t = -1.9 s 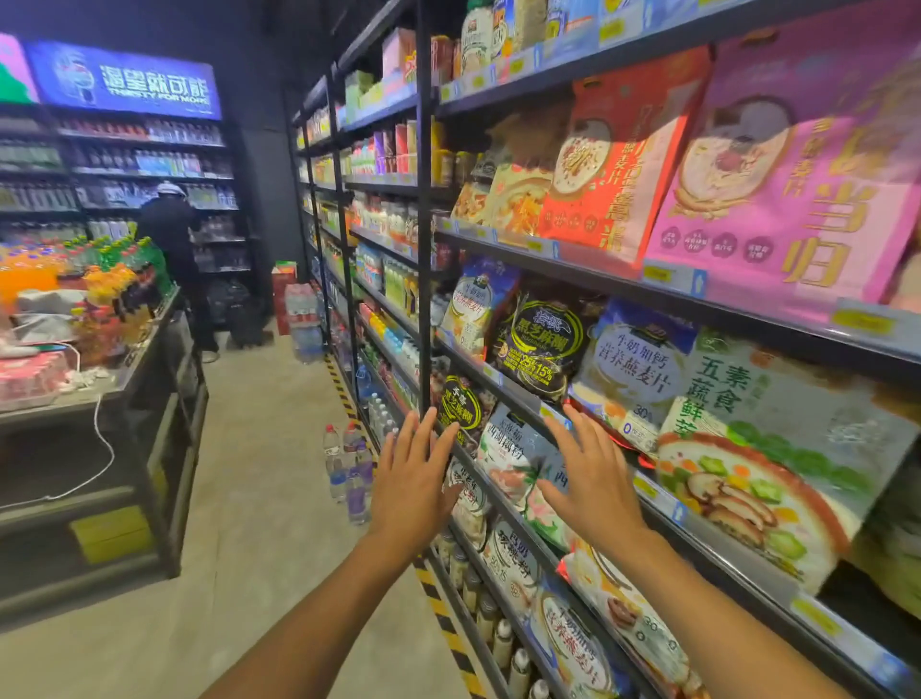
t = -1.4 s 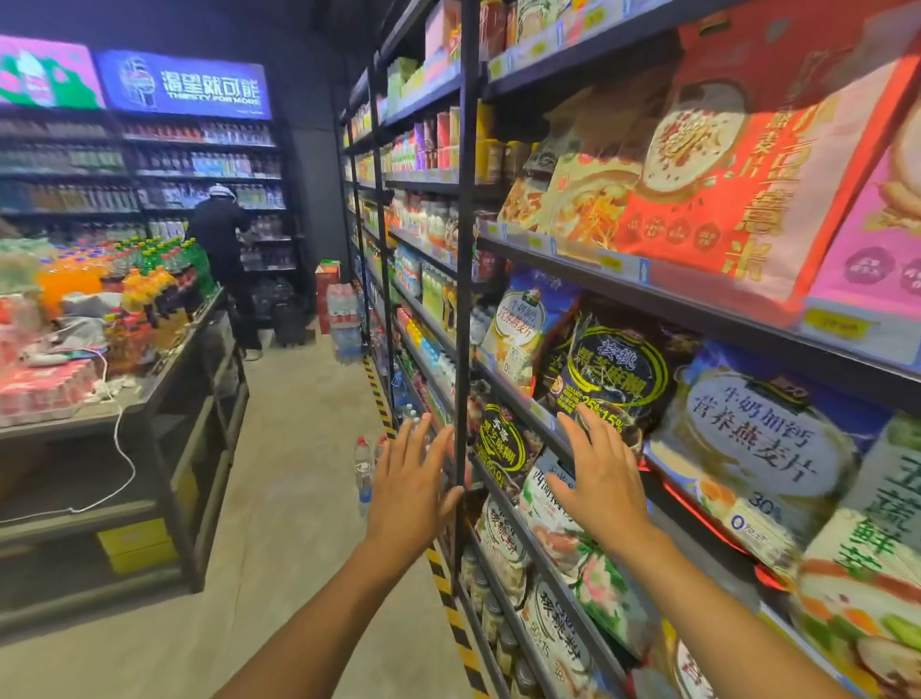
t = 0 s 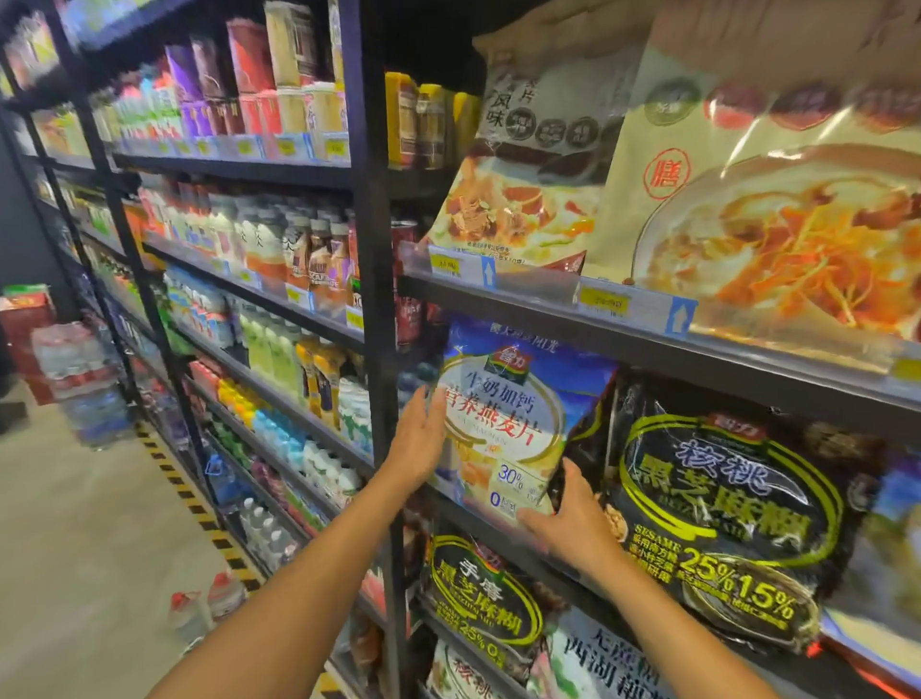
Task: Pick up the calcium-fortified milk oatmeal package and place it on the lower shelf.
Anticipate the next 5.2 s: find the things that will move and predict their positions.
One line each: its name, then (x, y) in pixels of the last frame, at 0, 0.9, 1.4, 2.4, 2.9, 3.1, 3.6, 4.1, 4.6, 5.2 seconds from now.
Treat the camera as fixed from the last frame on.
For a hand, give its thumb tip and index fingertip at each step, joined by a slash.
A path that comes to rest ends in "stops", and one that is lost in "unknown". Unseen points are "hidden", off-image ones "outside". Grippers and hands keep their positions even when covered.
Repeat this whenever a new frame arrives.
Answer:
blue calcium milk oatmeal bag: (511, 418) (506, 416) (507, 407) (539, 539) outside outside outside outside outside outside
left hand: (443, 387)/(425, 381) (445, 384)/(429, 381) (452, 361)/(455, 372) (486, 487)/(492, 481) outside outside outside outside/(890, 661) (910, 633)/(891, 592) outside/(894, 627)
right hand: (517, 513)/(556, 461) (500, 516)/(528, 479) (529, 495)/(563, 463) (551, 687)/(594, 678) outside outside outside outside outside outside

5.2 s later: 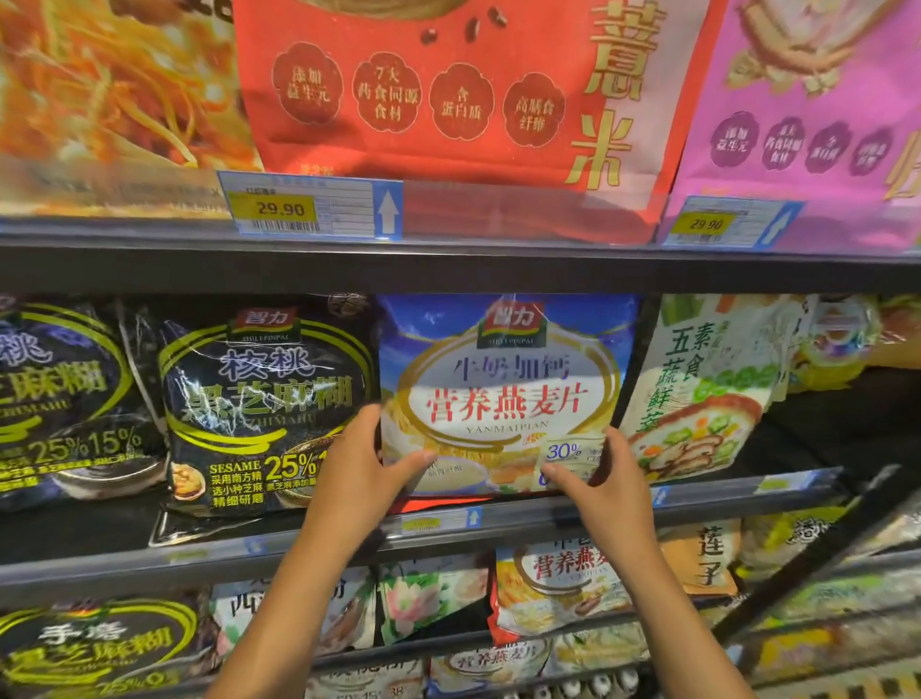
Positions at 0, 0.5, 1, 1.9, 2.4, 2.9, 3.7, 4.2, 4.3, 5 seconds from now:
blue calcium milk oatmeal bag: (502, 392) (506, 406) (502, 403) (519, 417) (547, 451) (510, 403) (501, 402) (503, 403) (503, 405) (510, 398)
left hand: (436, 453)/(407, 432) (433, 478)/(403, 443) (437, 467)/(405, 443) (425, 507)/(380, 433) (381, 615)/(294, 515) (429, 482)/(389, 437) (437, 452)/(415, 459) (436, 514)/(399, 454) (436, 534)/(398, 464) (377, 569)/(339, 489)
right hand: (541, 465)/(581, 427) (541, 474)/(582, 457) (539, 462)/(578, 454) (567, 514)/(616, 465) (497, 564)/(567, 470) (547, 474)/(604, 408) (534, 473)/(593, 408) (590, 481)/(642, 428) (591, 473)/(634, 421) (594, 470)/(615, 435)

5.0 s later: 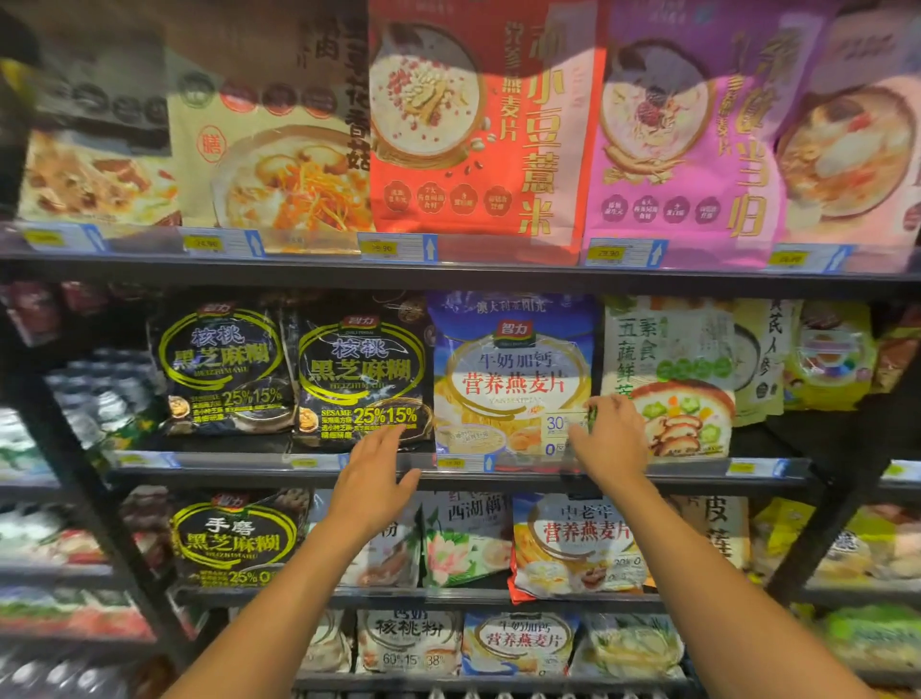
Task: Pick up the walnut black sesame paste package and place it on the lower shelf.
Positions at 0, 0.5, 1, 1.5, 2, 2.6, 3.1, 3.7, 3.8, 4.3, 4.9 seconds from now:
black walnut sesame paste bag: (360, 372) (360, 372) (358, 373) (352, 369) (326, 376) (277, 459) (226, 450) (192, 370) (197, 362) (201, 369) (199, 376)
left hand: (417, 465)/(398, 418) (350, 422)/(310, 386) (330, 412)/(295, 411) (325, 400)/(296, 397) (285, 393)/(264, 377) (220, 513)/(208, 492) (151, 502)/(147, 486) (126, 393)/(119, 381) (136, 388)/(124, 372) (145, 369)/(140, 376) (156, 379)/(150, 388)
right hand: (571, 426)/(591, 406) (405, 437)/(420, 408) (378, 427)/(423, 400) (370, 412)/(396, 401) (371, 426)/(400, 402) (333, 491)/(377, 466) (261, 515)/(323, 464) (209, 417)/(276, 384) (216, 409)/(278, 377) (217, 427)/(243, 405) (204, 425)/(246, 408)

